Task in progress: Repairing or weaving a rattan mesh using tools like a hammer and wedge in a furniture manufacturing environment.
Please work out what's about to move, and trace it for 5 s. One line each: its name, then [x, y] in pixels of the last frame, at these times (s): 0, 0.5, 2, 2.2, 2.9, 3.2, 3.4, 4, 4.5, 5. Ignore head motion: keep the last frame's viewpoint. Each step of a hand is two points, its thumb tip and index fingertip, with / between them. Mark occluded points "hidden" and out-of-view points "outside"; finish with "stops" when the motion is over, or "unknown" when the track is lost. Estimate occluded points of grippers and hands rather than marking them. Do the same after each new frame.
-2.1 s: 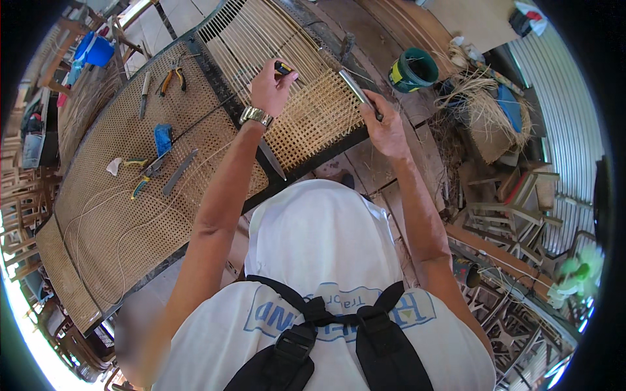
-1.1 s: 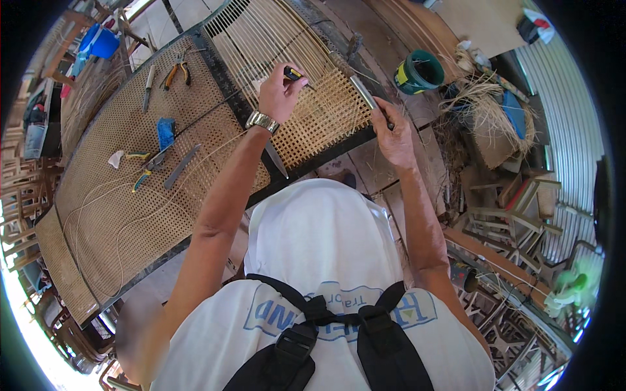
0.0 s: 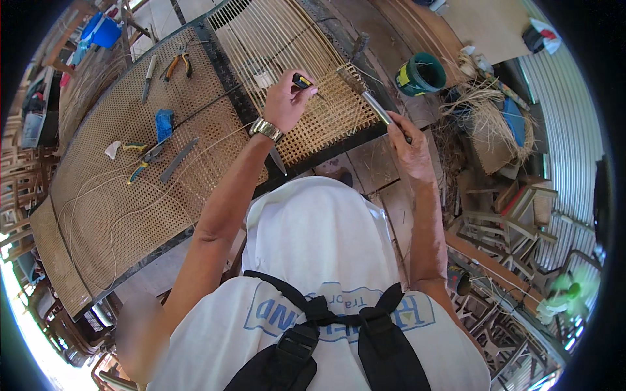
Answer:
black and yellow screwdriver: [305, 84] [309, 89] [295, 108] [299, 106] [303, 113] [302, 116] [310, 118] [304, 114] [317, 122] [291, 88]
metal rod tapping tool with black grip: [374, 104] [363, 122] [369, 170] [350, 165] [344, 173] [347, 169] [350, 175] [389, 157] [371, 158] [383, 132]
left hand: [315, 88]/[306, 79] [319, 96]/[311, 87] [305, 109]/[295, 102] [308, 109]/[300, 100] [313, 117]/[306, 108] [316, 119]/[306, 109] [320, 122]/[312, 112] [315, 116]/[306, 108] [325, 126]/[318, 115] [300, 90]/[293, 83]
right hand: [388, 126]/[384, 117] [386, 139]/[383, 128] [390, 194]/[387, 179] [367, 186]/[364, 171] [358, 189]/[357, 174] [362, 188]/[360, 171] [364, 190]/[360, 176] [401, 182]/[400, 169] [389, 183]/[389, 168] [394, 160]/[394, 146]

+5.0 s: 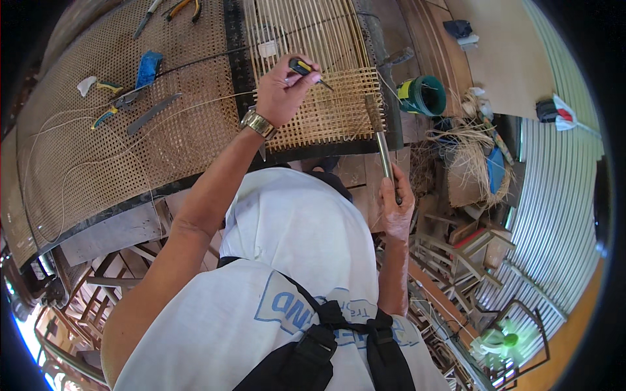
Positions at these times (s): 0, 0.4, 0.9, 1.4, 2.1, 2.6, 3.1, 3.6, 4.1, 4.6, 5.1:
black and yellow screwdriver: [306, 70] [321, 72] [307, 66] [307, 54] [289, 66] [306, 78] [307, 62] [287, 67] [299, 70] stops
metal rod tapping tool with black grip: [382, 149] [367, 128] [362, 119] [374, 104] [330, 150] [332, 148] [369, 114] [337, 134] [316, 143] [323, 147] [336, 131]
left hand: [315, 76]/[309, 66] [328, 82]/[324, 70] [317, 71]/[311, 60] [316, 60]/[312, 50] [301, 72]/[293, 62] [314, 84]/[308, 73] [316, 67]/[310, 57] [296, 70]/[288, 60] [309, 76]/[302, 65] stops
right hand: [385, 180]/[388, 165] [372, 158]/[377, 143] [373, 149]/[376, 134] [377, 135]/[382, 120] [345, 175]/[345, 159] [342, 170]/[343, 153] [371, 145]/[375, 132] [348, 160]/[351, 143] [325, 162]/[326, 144] [334, 169]/[335, 150] [342, 162]/[344, 146]

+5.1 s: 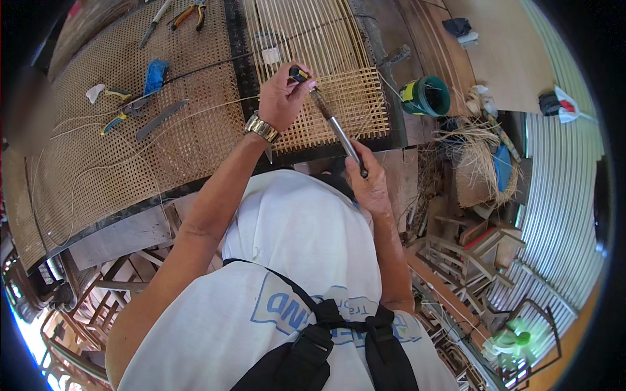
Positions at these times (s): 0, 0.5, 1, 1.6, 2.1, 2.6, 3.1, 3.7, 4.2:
black and yellow screwdriver: [302, 77] [302, 71] [299, 61] [311, 61] [308, 64] [315, 66] stops
metal rod tapping tool with black grip: [339, 132] [335, 121] [339, 128] [382, 116] [336, 142] [334, 140] [381, 112] [381, 118] [369, 118]
left hand: [310, 81]/[304, 71] [312, 76]/[304, 65] [312, 65]/[302, 55] [321, 64]/[312, 55] [320, 67]/[313, 58] [325, 71]/[318, 61] [331, 67]/[324, 58] [326, 66]/[318, 57] [331, 71]/[325, 60]
right hand: [346, 162]/[348, 147] [340, 149]/[344, 132] [347, 158]/[350, 142] [384, 143]/[385, 130] [345, 162]/[348, 147] [343, 161]/[345, 142] [380, 139]/[387, 125] [385, 143]/[389, 131] [381, 141]/[382, 127]

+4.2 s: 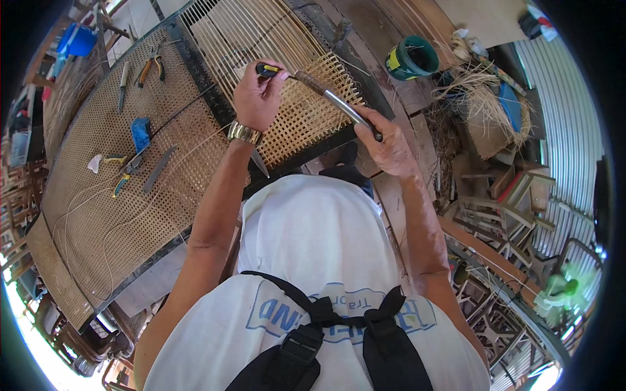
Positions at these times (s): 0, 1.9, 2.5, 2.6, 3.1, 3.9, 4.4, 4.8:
black and yellow screwdriver: [272, 71] [286, 95] [283, 101] [282, 98] [283, 104] [295, 104] [293, 96] [285, 84]
metal rod tapping tool with black grip: [340, 105] [327, 159] [331, 163] [328, 166] [341, 151] [337, 166] [370, 137] [382, 121]
left hand: [286, 74]/[277, 66] [297, 99]/[288, 91] [297, 103]/[288, 94] [297, 101]/[288, 91] [297, 107]/[289, 98] [305, 108]/[297, 98] [304, 98]/[295, 89] [297, 87]/[288, 79]
right hand: [360, 123]/[358, 109] [342, 174]/[340, 155] [346, 182]/[345, 162] [345, 184]/[342, 165] [352, 181]/[354, 162] [351, 186]/[349, 167] [380, 168]/[382, 150] [387, 147]/[388, 130]

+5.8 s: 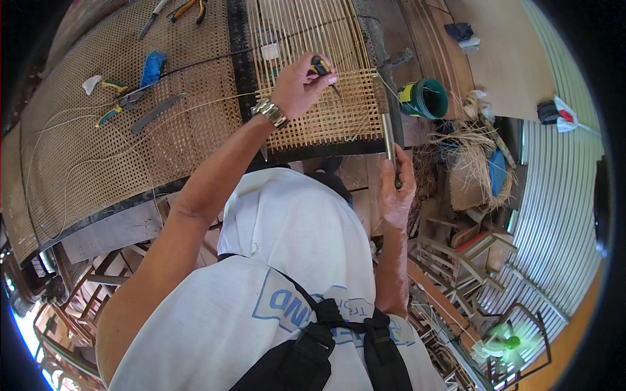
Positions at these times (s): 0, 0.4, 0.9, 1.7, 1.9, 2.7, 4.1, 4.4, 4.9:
black and yellow screwdriver: [324, 71] [314, 76] [311, 60] [321, 51] [319, 51] [320, 60] [325, 77] [321, 79] [330, 88]
metal rod tapping tool with black grip: [388, 134] [336, 152] [363, 136] [373, 102] [363, 105] [379, 105] [382, 125] [377, 136] [382, 139]
left hand: [333, 79]/[324, 67] [324, 82]/[316, 72] [323, 64]/[314, 56] [332, 56]/[326, 46] [330, 60]/[324, 50] [330, 67]/[322, 56] [334, 85]/[330, 74] [335, 88]/[331, 77] [337, 97]/[335, 85]
right hand: [389, 163]/[393, 149] [346, 176]/[349, 159] [369, 164]/[373, 149] [374, 129]/[380, 118] [372, 129]/[378, 116] [382, 132]/[387, 120] [382, 152]/[387, 139] [379, 163]/[383, 149] [385, 165]/[389, 152]

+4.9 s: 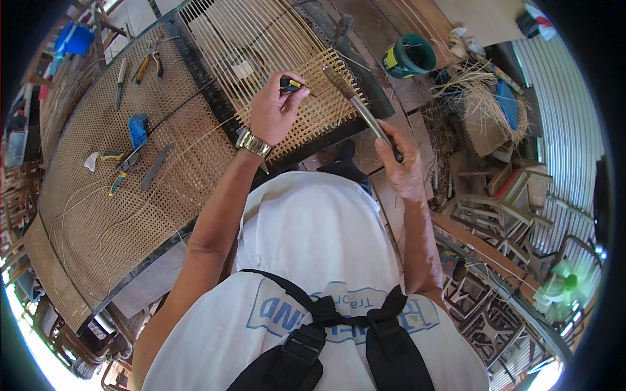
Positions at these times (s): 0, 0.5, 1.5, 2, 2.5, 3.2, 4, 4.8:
black and yellow screwdriver: [294, 86] [297, 89] [286, 113] [304, 117] [265, 111] [277, 94] [284, 94] [287, 100]
metal rod tapping tool with black grip: [365, 113] [359, 122] [395, 163] [380, 147] [376, 169] [331, 142] [327, 163] [338, 153]
left hand: [304, 91]/[297, 81] [309, 95]/[302, 84] [297, 109]/[285, 105] [315, 117]/[304, 111] [273, 108]/[262, 104] [290, 94]/[279, 88] [297, 96]/[288, 90] [300, 103]/[292, 95]
right hand: [377, 139]/[377, 123] [378, 149]/[377, 133] [397, 198]/[400, 170] [381, 178]/[384, 153] [383, 199]/[384, 179] [347, 171]/[345, 150] [344, 182]/[340, 161] [353, 181]/[353, 159]

